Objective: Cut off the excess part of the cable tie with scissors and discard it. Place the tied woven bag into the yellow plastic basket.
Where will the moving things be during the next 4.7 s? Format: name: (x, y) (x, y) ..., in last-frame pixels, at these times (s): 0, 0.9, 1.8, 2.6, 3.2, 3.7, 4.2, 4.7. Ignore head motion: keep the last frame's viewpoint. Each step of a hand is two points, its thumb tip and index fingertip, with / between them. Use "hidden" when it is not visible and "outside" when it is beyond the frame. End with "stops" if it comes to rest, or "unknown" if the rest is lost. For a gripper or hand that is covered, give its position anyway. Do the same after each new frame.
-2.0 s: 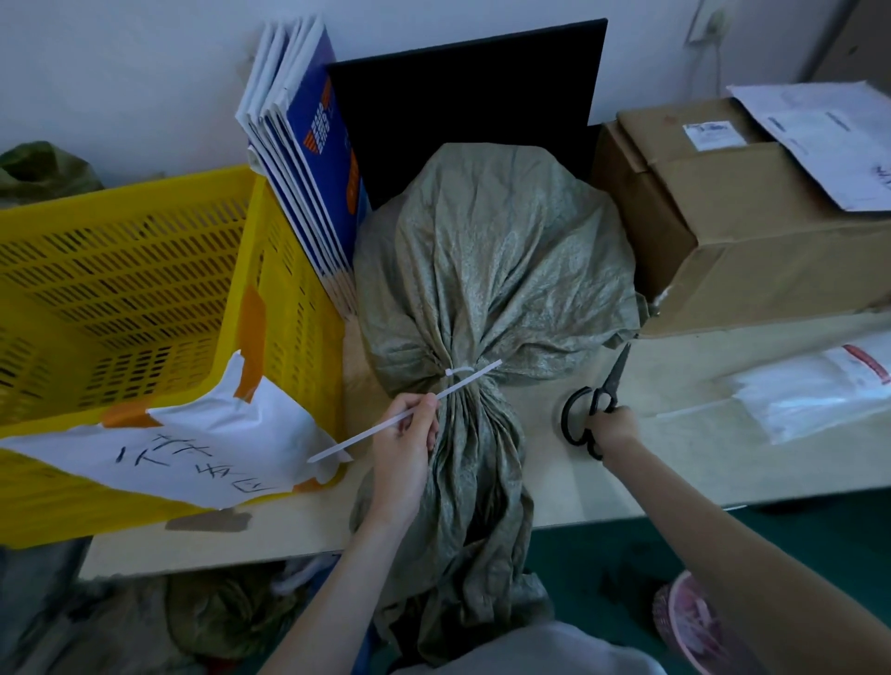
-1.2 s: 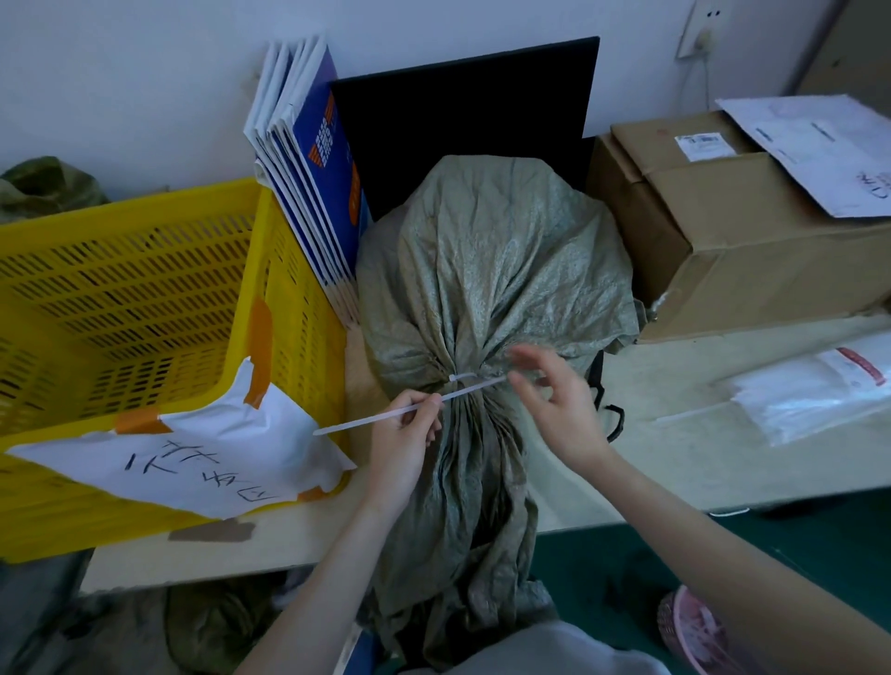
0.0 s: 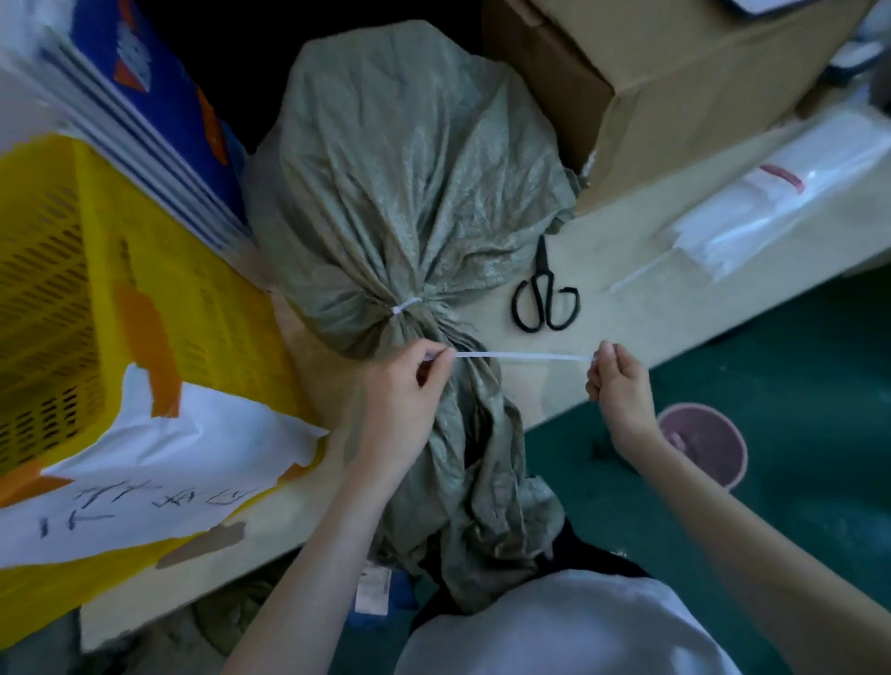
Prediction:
white cable tie offcut: (508, 356) (721, 450) hidden hidden hidden hidden hidden hidden
left hand: (448, 350)/(450, 361) (678, 435)/(675, 454) (676, 446)/(680, 456) (656, 403)/(681, 412) (481, 388)/(503, 385) (339, 359)/(358, 353) (373, 333)/(375, 321) (442, 345)/(382, 344)
right hand: (603, 343)/(600, 367) (783, 481)/(774, 478) (758, 511)/(754, 500) (748, 423)/(743, 414) (558, 357)/(545, 355) (458, 314)/(446, 313) (459, 295)/(393, 232) (427, 279)/(348, 274)

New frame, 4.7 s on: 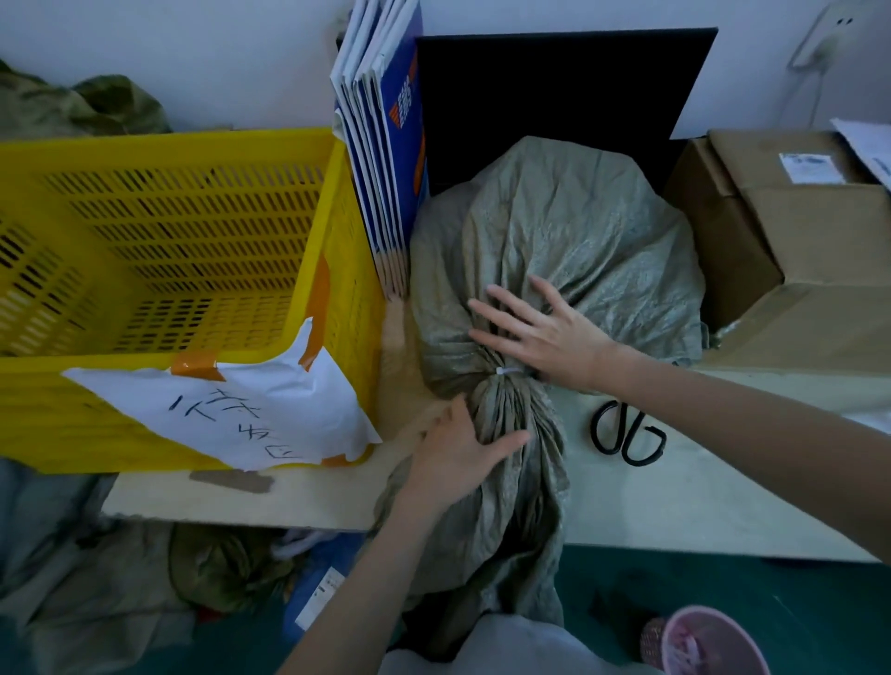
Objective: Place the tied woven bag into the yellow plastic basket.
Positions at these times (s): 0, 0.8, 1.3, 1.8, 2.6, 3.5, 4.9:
tied gray-green woven bag: (536, 306) (549, 282) (549, 276) (552, 273) (555, 245) (553, 266) (613, 0)
left hand: (533, 424)/(472, 394) (539, 415)/(530, 403) (555, 376)/(528, 378) (456, 289)/(480, 256) (424, 28)/outside (526, 186)/(483, 92) outside
right hand: (537, 358)/(477, 323) (553, 346)/(539, 315) (548, 330)/(538, 297) (546, 313)/(562, 304) (583, 157)/(589, 138) (597, 162)/(615, 125) outside

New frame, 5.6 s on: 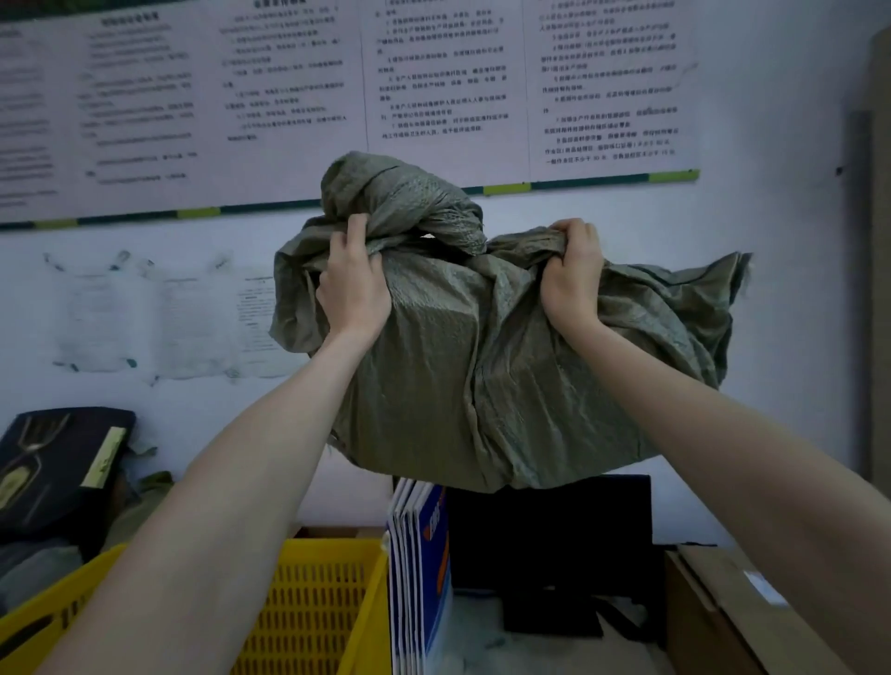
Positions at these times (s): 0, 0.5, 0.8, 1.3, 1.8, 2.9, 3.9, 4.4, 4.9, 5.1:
tied gray-green woven bag: (494, 348) (378, 382) (260, 416) (115, 539) (112, 558) (155, 663) outside outside (214, 640) (191, 666)
left hand: (367, 250)/(362, 216) (213, 282)/(205, 247) (64, 303)/(62, 271) outside outside (60, 608)/(17, 569) (157, 570)/(142, 594) (181, 532)/(212, 517) (188, 539)/(160, 489) (149, 649)/(216, 581)
right hand: (568, 264)/(557, 232) (438, 288)/(424, 255) (324, 297)/(311, 269) (196, 390)/(189, 364) (215, 437)/(209, 416) (251, 577)/(248, 565) (284, 626)/(299, 598) (195, 618)/(224, 602) (306, 538)/(307, 504) (251, 636)/(264, 596)

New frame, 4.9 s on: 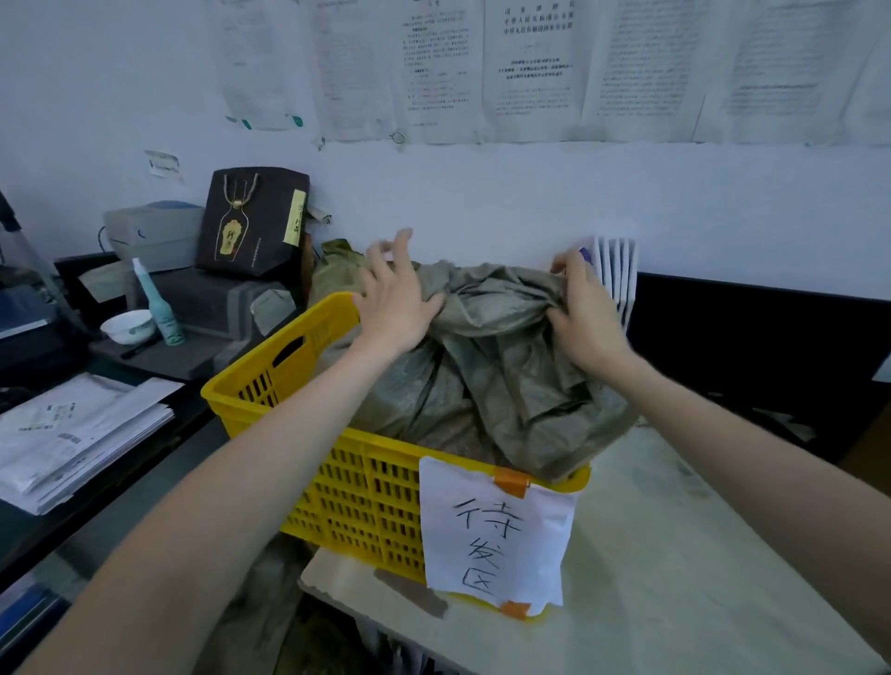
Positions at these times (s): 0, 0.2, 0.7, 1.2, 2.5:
tied gray-green woven bag: (473, 376) (457, 391) (440, 396) stops
left hand: (438, 291)/(406, 240) (418, 371)/(469, 331) (438, 403)/(456, 412) (440, 421)/(449, 410) (411, 350)/(430, 364)
right hand: (554, 307)/(555, 273) (508, 379)/(514, 350) (512, 467)/(502, 457) (511, 455)/(483, 410) (522, 385)/(511, 388)

